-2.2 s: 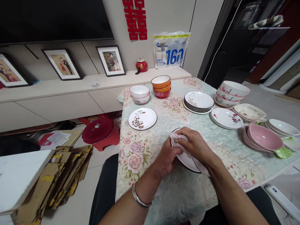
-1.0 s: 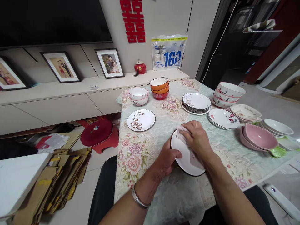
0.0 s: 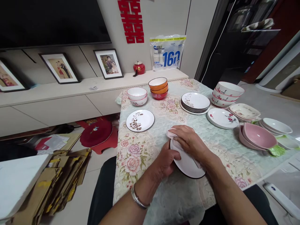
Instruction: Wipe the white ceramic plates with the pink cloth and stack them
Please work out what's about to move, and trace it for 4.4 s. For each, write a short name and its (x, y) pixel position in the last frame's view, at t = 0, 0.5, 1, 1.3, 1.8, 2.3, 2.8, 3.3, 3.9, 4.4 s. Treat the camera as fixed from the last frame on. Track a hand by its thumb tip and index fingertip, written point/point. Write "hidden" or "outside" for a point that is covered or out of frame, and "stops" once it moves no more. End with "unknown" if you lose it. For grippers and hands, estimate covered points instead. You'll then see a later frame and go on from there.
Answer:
white floral plate with dark rim: (188, 156) (182, 144) (185, 149) (185, 149) (185, 149) (185, 148) (180, 141) (186, 150) (186, 149) (185, 148)
pink cloth: (184, 146) (195, 148) (180, 144) (186, 147) (190, 147) (194, 147) (196, 148) (189, 146) (184, 147) (194, 148)
left hand: (180, 160)/(184, 144) (181, 152)/(178, 131) (181, 156)/(181, 133) (181, 156)/(181, 133) (181, 157)/(181, 132) (180, 156)/(181, 134) (181, 149)/(177, 131) (183, 157)/(184, 136) (183, 155)/(184, 136) (184, 154)/(184, 135)
right hand: (176, 136)/(169, 132) (189, 129)/(187, 126) (177, 133)/(172, 127) (179, 133)/(175, 131) (181, 133)/(177, 131) (186, 132)/(183, 130) (189, 130)/(187, 127) (180, 133)/(176, 132) (177, 137)/(173, 137) (186, 132)/(182, 130)

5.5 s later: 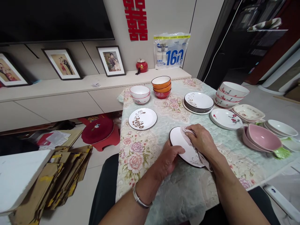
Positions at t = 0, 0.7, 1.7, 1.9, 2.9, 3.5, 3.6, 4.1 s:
white floral plate with dark rim: (187, 147) (189, 148) (184, 142) (188, 147) (185, 143) (190, 151) (190, 150) (187, 144)
pink cloth: (196, 147) (198, 148) (199, 149) (197, 146) (196, 146) (189, 140) (192, 142) (195, 143)
left hand: (186, 152)/(186, 133) (185, 156)/(186, 136) (182, 152)/(179, 129) (184, 157)/(184, 133) (183, 152)/(180, 130) (186, 157)/(187, 134) (187, 155)/(187, 133) (185, 154)/(181, 131)
right hand: (188, 132)/(186, 129) (190, 130)/(189, 128) (193, 130)/(194, 132) (191, 129)/(189, 127) (191, 129)/(190, 126) (184, 130)/(180, 125) (187, 129)/(183, 125) (191, 129)/(190, 125)

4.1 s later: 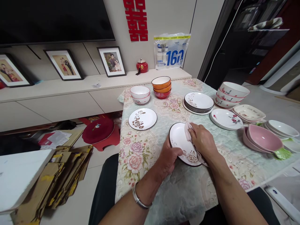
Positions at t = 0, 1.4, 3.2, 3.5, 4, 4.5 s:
pink cloth: (195, 143) (191, 137) (194, 154) (198, 148) (192, 148) (191, 145)
left hand: (184, 154)/(181, 131) (186, 158)/(185, 132) (175, 133)/(181, 132) (181, 137)/(180, 130) (182, 139)/(181, 130) (184, 143)/(181, 130)
right hand: (191, 129)/(190, 125) (186, 128)/(183, 123) (187, 146)/(181, 146) (190, 137)/(187, 136) (184, 139)/(179, 138) (185, 135)/(182, 133)

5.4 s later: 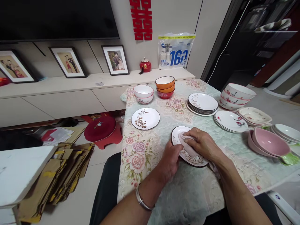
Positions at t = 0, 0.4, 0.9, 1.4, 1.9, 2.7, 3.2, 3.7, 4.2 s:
white floral plate with dark rim: (190, 146) (190, 146) (190, 144) (189, 142) (184, 139) (181, 128) (199, 120) (188, 133) (187, 142)
pink cloth: (193, 148) (197, 148) (193, 145) (202, 150) (201, 151) (191, 134) (211, 144) (211, 149) (199, 139)
left hand: (187, 148)/(186, 133) (188, 151)/(187, 134) (186, 138)/(186, 129) (185, 140)/(183, 130) (179, 134)/(178, 128) (173, 130)/(177, 127) (197, 160)/(205, 149) (183, 135)/(178, 127) (185, 140)/(180, 131)
right hand: (186, 139)/(182, 137) (192, 135)/(190, 134) (184, 138)/(180, 135) (196, 139)/(192, 138) (192, 141)/(188, 141) (188, 135)/(183, 130) (207, 124)/(212, 116) (199, 129)/(196, 124) (194, 127)/(189, 123)

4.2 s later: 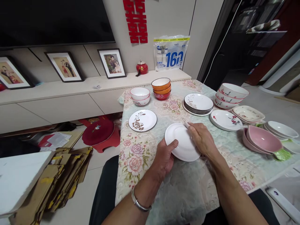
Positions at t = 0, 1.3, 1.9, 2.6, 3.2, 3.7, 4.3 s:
pink cloth: (195, 139) (190, 135) (179, 140) (180, 141) (182, 141) (189, 137) (192, 139)
left hand: (181, 140)/(177, 132) (181, 146)/(179, 133) (180, 148)/(178, 136) (179, 150)/(176, 133) (181, 151)/(178, 137) (180, 145)/(176, 133) (181, 143)/(176, 131)
right hand: (190, 127)/(186, 124) (182, 125)/(178, 127) (169, 134)/(167, 138) (169, 133)/(166, 134) (169, 136)/(165, 137) (183, 127)/(181, 128) (185, 125)/(183, 127)

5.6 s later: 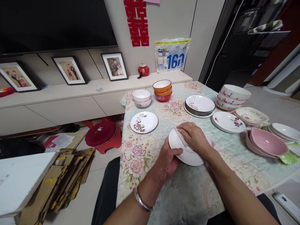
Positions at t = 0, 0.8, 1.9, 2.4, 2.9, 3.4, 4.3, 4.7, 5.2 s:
left hand: (185, 152)/(178, 132) (183, 153)/(178, 137) (185, 154)/(180, 137) (183, 149)/(177, 134) (183, 153)/(180, 135) (180, 144)/(181, 135) (186, 150)/(180, 136) (185, 146)/(178, 136) (187, 150)/(181, 137)
right hand: (180, 129)/(176, 129) (173, 136)/(169, 135) (171, 139)/(166, 138) (183, 129)/(181, 127) (179, 131)/(175, 128) (177, 132)/(173, 130) (179, 131)/(175, 129) (179, 131)/(176, 128) (175, 134)/(171, 132)

